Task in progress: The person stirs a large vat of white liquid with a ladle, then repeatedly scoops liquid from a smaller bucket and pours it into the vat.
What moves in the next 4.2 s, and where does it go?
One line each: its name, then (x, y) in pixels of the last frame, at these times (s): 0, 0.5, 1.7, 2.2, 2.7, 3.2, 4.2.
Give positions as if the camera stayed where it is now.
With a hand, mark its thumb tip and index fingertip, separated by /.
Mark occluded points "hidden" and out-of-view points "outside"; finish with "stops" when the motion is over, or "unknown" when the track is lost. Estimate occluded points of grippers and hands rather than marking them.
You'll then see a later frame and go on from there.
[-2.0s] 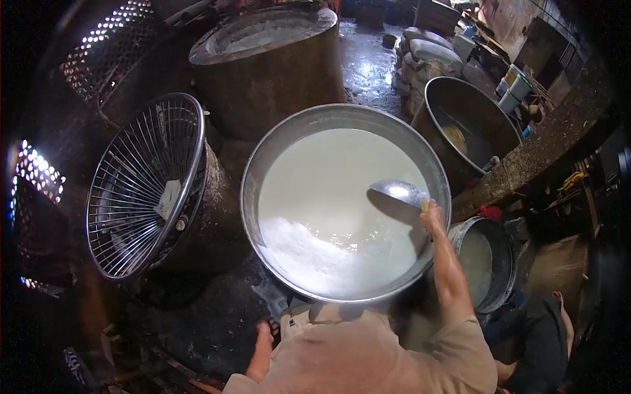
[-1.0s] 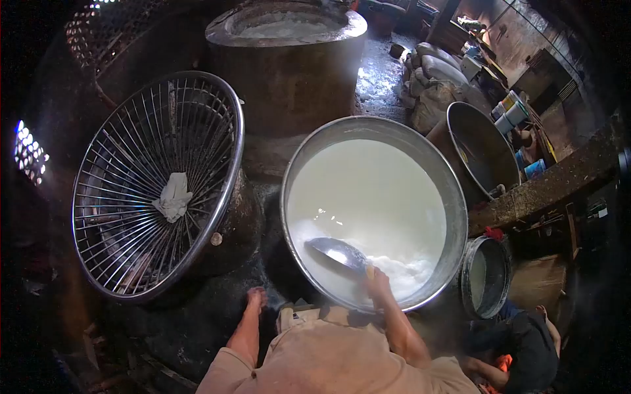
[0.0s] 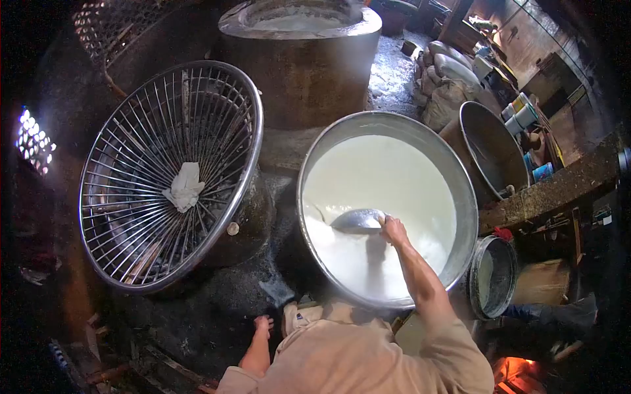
large metal ladle with wooden handle: (359, 221) (400, 261) (400, 234) (355, 243) (346, 177) (358, 220) (449, 228)
left hand: (265, 313)/(268, 312) (296, 276)/(298, 276) (290, 310)/(293, 307) (277, 279)/(281, 279) (266, 287)/(268, 287) (265, 312)/(269, 311) (302, 314)/(306, 315)
right hand: (384, 226)/(387, 221) (418, 263)/(422, 263) (423, 251)/(423, 247) (382, 268)/(386, 256) (383, 198)/(386, 181) (381, 230)/(385, 225) (475, 251)/(477, 237)

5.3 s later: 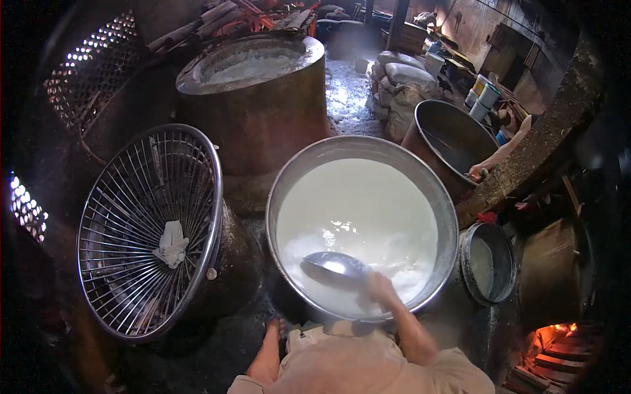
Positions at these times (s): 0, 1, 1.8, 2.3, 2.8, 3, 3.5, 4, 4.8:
large metal ladle with wooden handle: (335, 266) (346, 256) (416, 248) (389, 236) (349, 270) (334, 277) (307, 209) (335, 245) (408, 278)
left hand: (277, 316)/(280, 316) (271, 338)/(276, 338) (301, 343)/(308, 345) (290, 340)/(295, 338) (272, 332)/(279, 331) (275, 327)/(278, 326) (263, 330)/(266, 330) (265, 347)/(270, 345) (292, 330)/(296, 329)
right hand: (368, 286)/(370, 276) (367, 255)/(369, 256) (454, 257)/(449, 244) (416, 246)/(417, 241) (379, 280)/(381, 275) (369, 291)/(371, 283) (347, 216)/(344, 203) (362, 242)/(361, 237) (441, 275)/(441, 269)

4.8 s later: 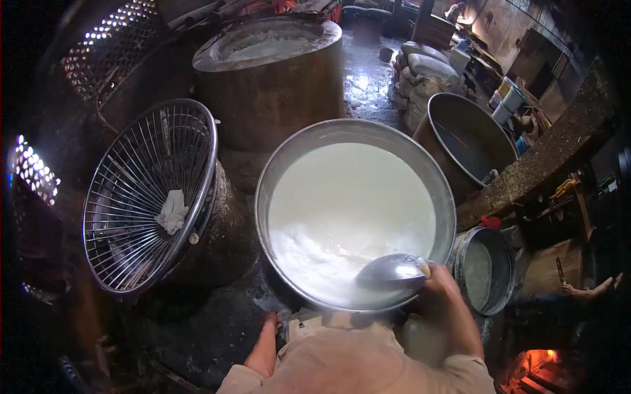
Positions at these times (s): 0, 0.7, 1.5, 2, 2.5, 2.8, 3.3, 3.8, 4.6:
large metal ladle with wooden handle: (391, 272) (385, 221) (317, 256) (296, 185) (325, 230) (350, 254) (390, 272) (402, 208) (327, 253)
left hand: (273, 307)/(277, 307) (268, 321)/(274, 320) (256, 299)/(259, 299) (243, 305)/(248, 304) (244, 316)/(248, 316) (250, 303)/(255, 302) (273, 306)/(276, 305) (269, 316)/(273, 317) (257, 305)/(263, 304)
right hand: (426, 275)/(427, 268) (412, 236)/(412, 232) (348, 279)/(351, 268) (330, 199)/(332, 185) (351, 232)/(353, 227) (369, 256)/(372, 254) (426, 278)/(426, 266) (426, 229)/(428, 220) (356, 272)/(358, 265)

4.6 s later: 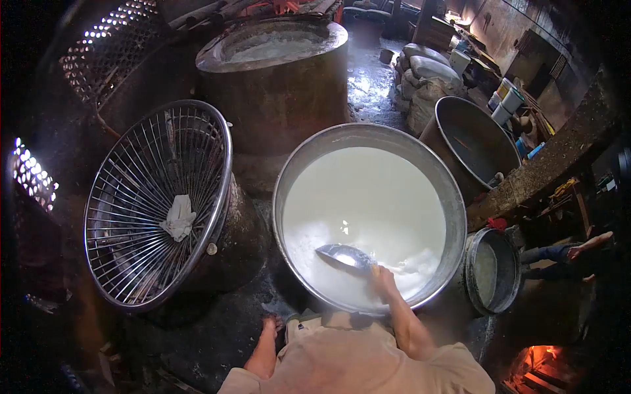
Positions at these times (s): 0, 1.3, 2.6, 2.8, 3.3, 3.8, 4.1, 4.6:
large metal ladle with wooden handle: (345, 258) (351, 244) (399, 227) (383, 238) (342, 257) (320, 219) (322, 206) (359, 251)
left hand: (272, 311)/(277, 311) (261, 321)/(267, 320) (284, 327)/(288, 325) (282, 326)/(286, 325) (270, 310)/(275, 310) (262, 305)/(268, 305) (262, 319)/(266, 317) (266, 317)/(271, 317)
right hand: (374, 276)/(376, 269) (372, 244)/(377, 242) (427, 241)/(425, 237) (409, 252)/(409, 248) (372, 275)/(374, 268) (364, 240)/(362, 223) (350, 212)/(352, 204) (379, 248)/(384, 249)

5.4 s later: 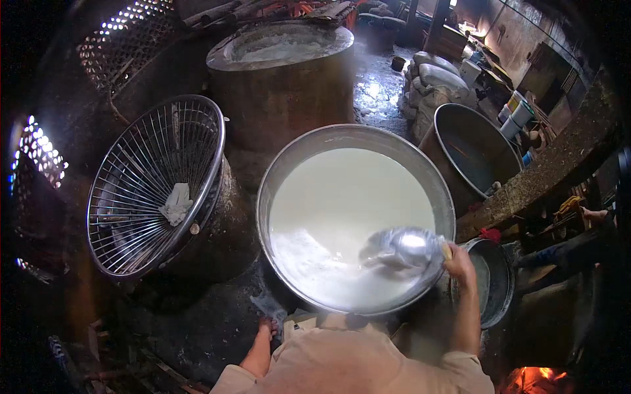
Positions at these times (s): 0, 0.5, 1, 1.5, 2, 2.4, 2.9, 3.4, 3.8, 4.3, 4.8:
large metal ladle with wooden handle: (404, 247) (376, 232) (328, 254) (300, 229) (316, 217) (345, 254) (380, 281) (502, 248) (505, 279) (474, 278) (453, 294)
left hand: (269, 315)/(272, 314) (261, 316)/(265, 315) (252, 306)/(257, 306) (240, 291)/(244, 291) (241, 316)/(246, 316) (249, 306)/(255, 306) (278, 309)/(281, 312) (293, 307)/(295, 306) (291, 303)/(296, 309) (327, 314)/(325, 313) (340, 315)/(342, 320)
right hand: (443, 259)/(444, 246) (403, 247)/(403, 243) (353, 273)/(357, 266) (337, 252)/(339, 242) (346, 221)/(346, 218) (365, 251)/(371, 256) (416, 286)/(415, 276) (472, 286)/(472, 290) (484, 309)/(484, 310) (470, 302)/(477, 299) (423, 308)/(424, 309)

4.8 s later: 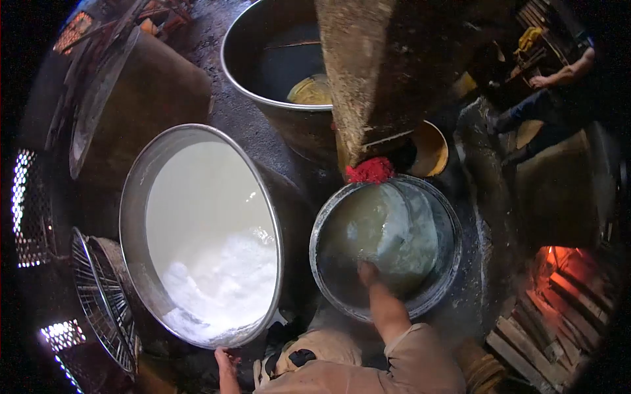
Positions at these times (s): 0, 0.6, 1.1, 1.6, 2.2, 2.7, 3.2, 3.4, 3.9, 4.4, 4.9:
large metal ladle with wooden handle: (394, 229) (384, 229) (360, 255) (200, 270) (187, 258) (215, 236) (349, 223) (398, 235) (381, 226) (371, 222) (386, 234)
left hand: (223, 345)/(227, 348) (216, 339)/(222, 335) (179, 324)/(189, 324) (176, 327)/(185, 328) (174, 329)/(181, 330) (177, 328)/(185, 328) (175, 329)/(184, 330) (189, 331)/(195, 332) (217, 336)/(226, 336) stops
right hand: (358, 265)/(360, 264) (387, 279)/(390, 281) (391, 315)/(396, 312) (234, 315)/(236, 315) (213, 290)/(212, 290) (244, 264)/(246, 265) (388, 273)/(408, 268) (447, 272)/(455, 270) (389, 257)/(395, 257) (367, 264)/(366, 267) (403, 286)/(406, 286)

